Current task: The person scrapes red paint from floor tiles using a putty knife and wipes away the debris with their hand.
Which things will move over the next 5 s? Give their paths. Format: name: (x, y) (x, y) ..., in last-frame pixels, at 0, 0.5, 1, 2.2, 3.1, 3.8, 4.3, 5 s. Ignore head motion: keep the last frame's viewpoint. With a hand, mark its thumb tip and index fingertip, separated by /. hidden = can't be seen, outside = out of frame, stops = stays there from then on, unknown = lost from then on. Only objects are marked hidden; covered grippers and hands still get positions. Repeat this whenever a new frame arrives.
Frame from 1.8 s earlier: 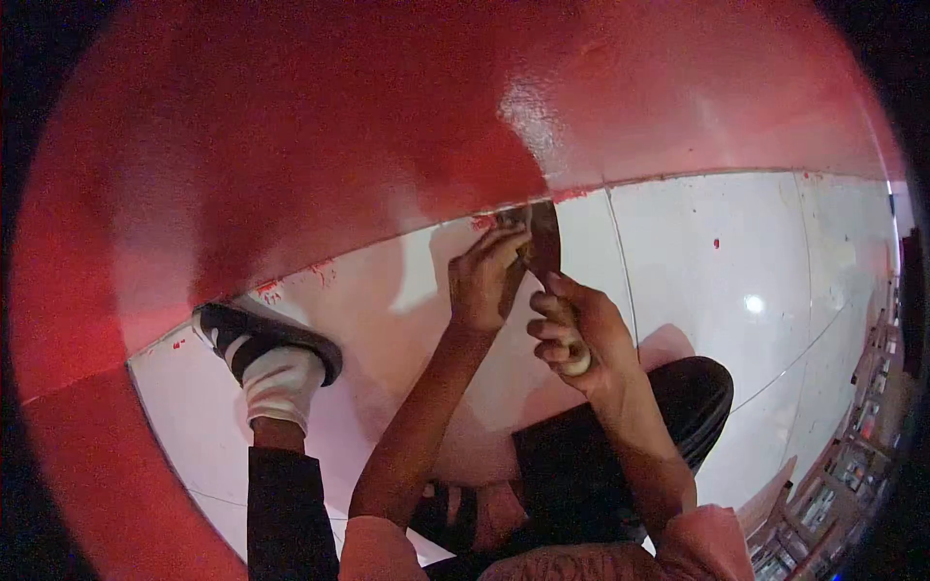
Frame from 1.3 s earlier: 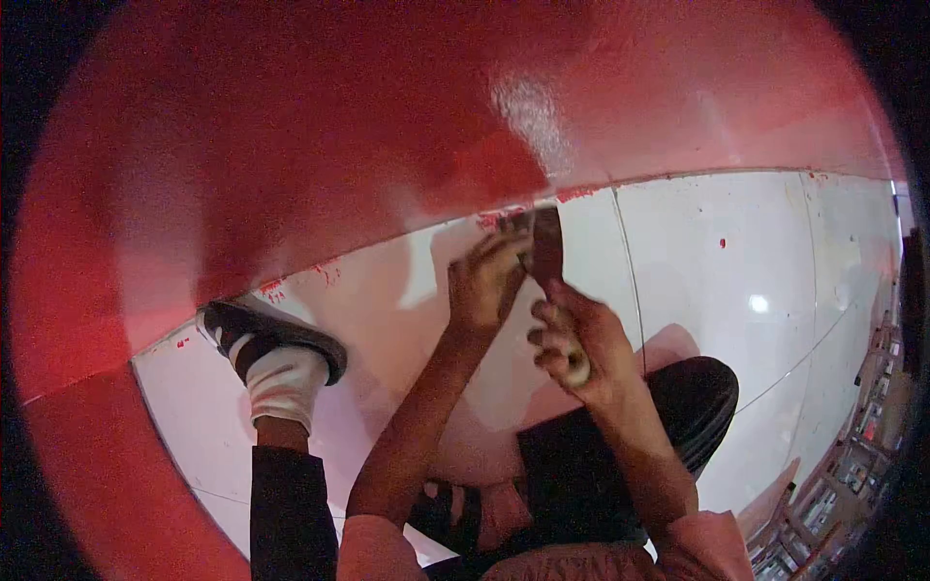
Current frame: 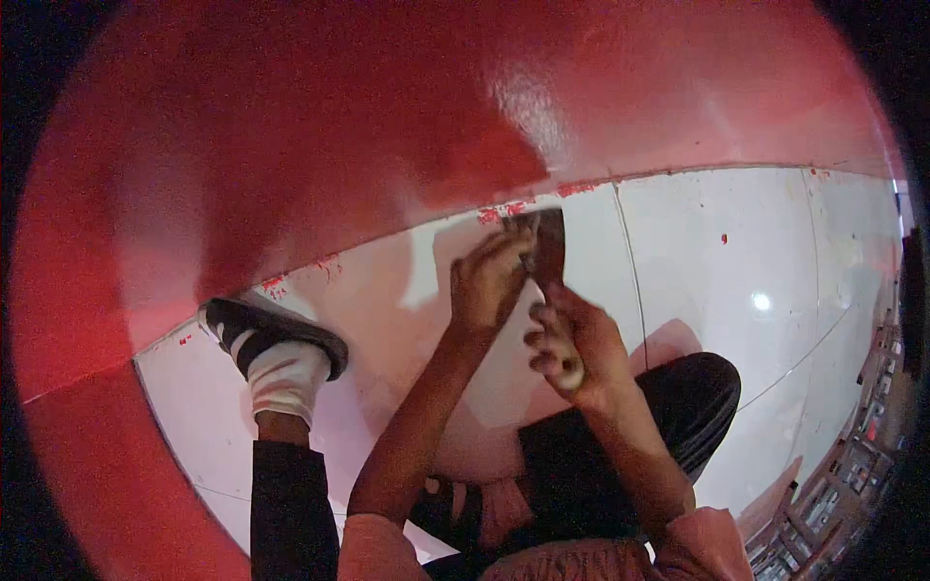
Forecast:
metal putty knife with wooden handle: (549, 280) (575, 283) (751, 264) (762, 257) (721, 259) (748, 407) stops
left hand: (524, 263)/(528, 239) (493, 259)/(470, 220) (692, 301)/(681, 248) (671, 246)/(654, 222) (446, 310)/(441, 282) unknown
right hand: (554, 284)/(545, 289) (586, 290)/(580, 295) (751, 272)/(747, 273) (765, 265)/(760, 265) (720, 261)/(717, 269) (728, 426)/(742, 417) (731, 427)/(741, 422) (731, 429)/(740, 425)

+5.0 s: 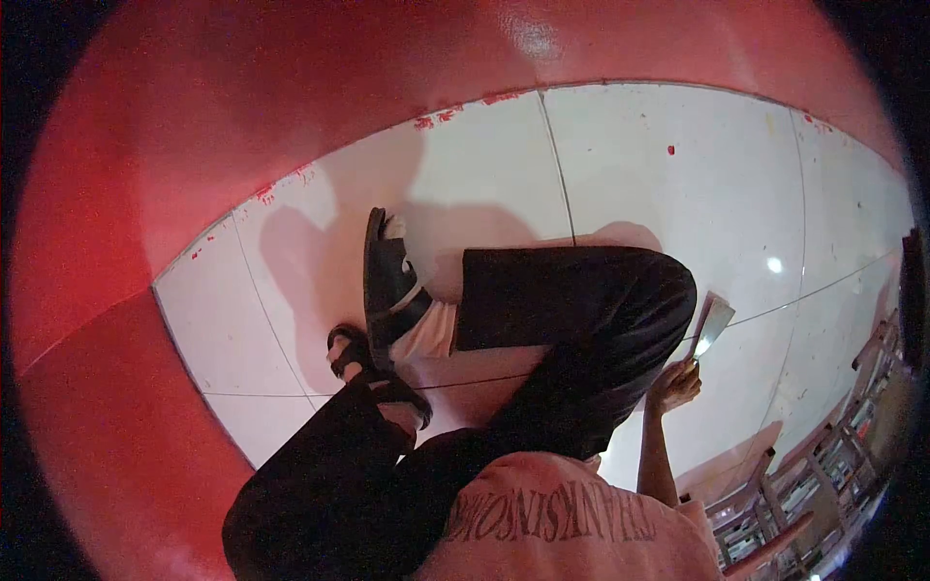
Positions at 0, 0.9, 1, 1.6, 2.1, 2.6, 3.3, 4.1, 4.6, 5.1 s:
metal putty knife with wooden handle: (700, 346) (702, 345) (703, 346) (714, 332) (716, 321) (701, 345) (702, 346) (702, 344) (702, 357) (599, 245)
right hand: (684, 361)/(696, 360) (683, 361)/(696, 362) (682, 364)/(695, 363) (687, 372)/(698, 370) (689, 367)/(698, 366) (685, 358)/(693, 357) (684, 358)/(698, 356) (682, 352)/(696, 351) (691, 368)/(701, 367) (592, 289)/(608, 267)

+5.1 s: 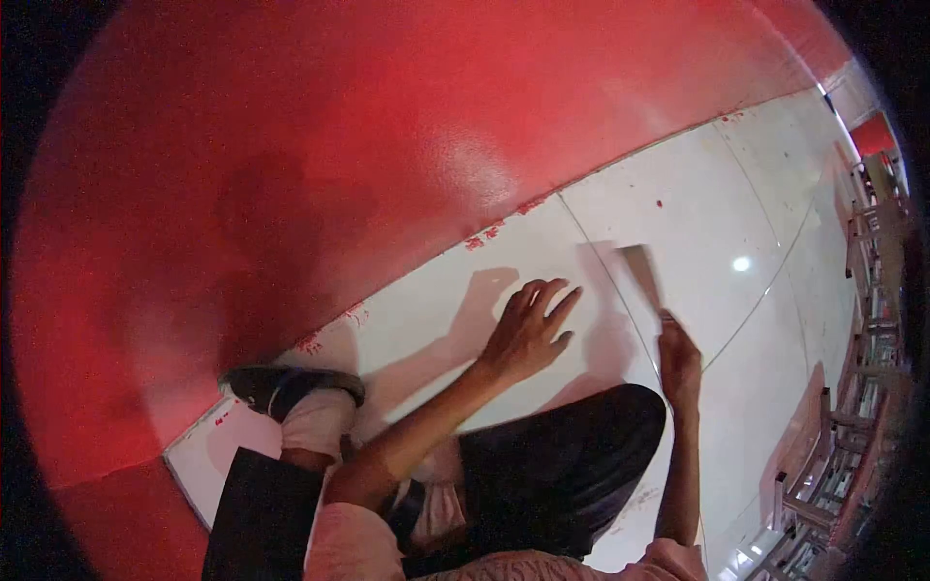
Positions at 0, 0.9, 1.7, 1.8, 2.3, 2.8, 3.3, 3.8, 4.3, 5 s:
metal putty knife with wooden handle: (654, 298) (527, 277) (524, 267) (524, 269) (527, 272) (530, 278) (522, 264) (526, 257) (528, 266) (525, 255)
left hand: (568, 336)/(576, 290) (512, 282)/(511, 261) (507, 275)/(507, 250) (509, 276)/(504, 253) (519, 283)/(507, 254) (517, 280)/(509, 256) (514, 277)/(506, 254) (517, 271)/(508, 250) stops
right hand: (664, 333)/(667, 311) (537, 299)/(531, 276) (541, 302)/(537, 277) (541, 305)/(537, 279) (541, 303)/(540, 279) (540, 297)/(538, 276) (536, 295)/(534, 286) (543, 285)/(539, 270) (542, 289)/(539, 277) (539, 276)/(536, 268)

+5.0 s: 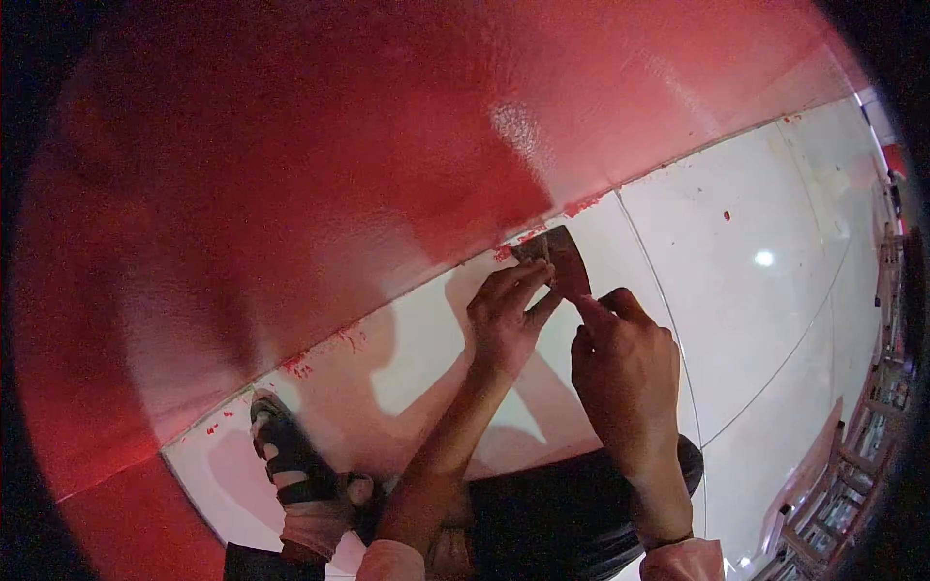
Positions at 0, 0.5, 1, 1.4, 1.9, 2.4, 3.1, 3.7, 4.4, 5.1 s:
metal putty knife with wooden handle: (577, 288) (582, 300) (581, 289) (577, 286) (576, 300) (570, 295) (563, 299) (560, 295) (564, 306) (564, 302)
left hand: (555, 293)/(549, 266) (559, 300)/(554, 276) (557, 298)/(553, 271) (553, 297)/(550, 270) (547, 300)/(546, 278) (542, 299)/(539, 277) (532, 292)/(531, 275) stops
right hand: (598, 331)/(595, 318) (607, 343)/(601, 325) (609, 335)/(602, 319) (605, 336)/(599, 317) (601, 339)/(590, 313) (598, 344)/(594, 327) (590, 349)/(586, 324) (588, 342)/(582, 325) (585, 350)/(585, 333) (582, 348)/(581, 326)

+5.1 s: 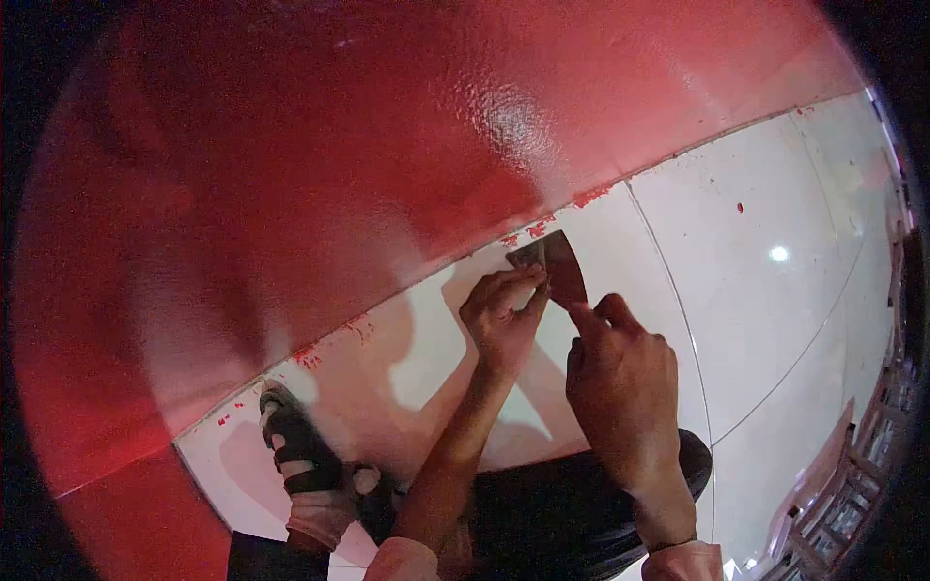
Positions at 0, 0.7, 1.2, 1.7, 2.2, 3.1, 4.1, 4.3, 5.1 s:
right hand: (588, 341)/(587, 318) (594, 332)/(590, 313) (603, 338)/(597, 318) (606, 332)/(591, 306) (600, 327)/(596, 314) (597, 331)/(589, 304) (590, 342)/(577, 311) (589, 338)/(586, 311) (602, 332)/(589, 301)

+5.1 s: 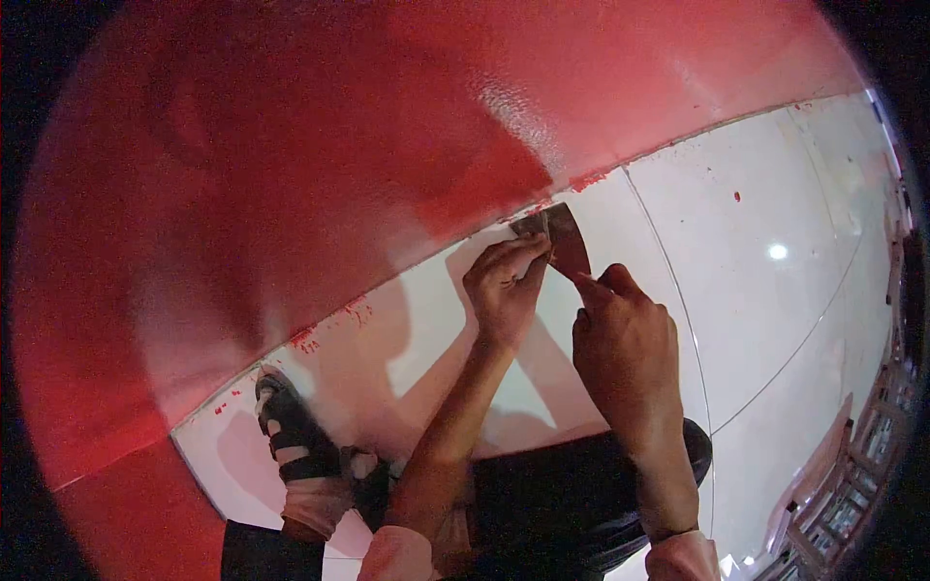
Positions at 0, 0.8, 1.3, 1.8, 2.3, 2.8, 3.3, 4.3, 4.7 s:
metal putty knife with wooden handle: (574, 266) (565, 260) (561, 264) (561, 268) (574, 270) (608, 260) (727, 224) (698, 227) (740, 210)
left hand: (544, 257)/(545, 244) (536, 256)/(536, 241) (532, 254)/(534, 242) (532, 257)/(532, 246) (539, 261)/(541, 250) (527, 275)/(481, 239) (652, 268)/(604, 217) (613, 265)/(576, 217) (630, 247)/(569, 205)
right hand: (601, 308)/(588, 278) (593, 311)/(575, 278) (586, 308)/(582, 289) (586, 316)/(583, 291) (600, 312)/(594, 296) (648, 303)/(637, 269) (751, 272)/(750, 246) (724, 274)/(723, 246) (760, 260)/(762, 231)

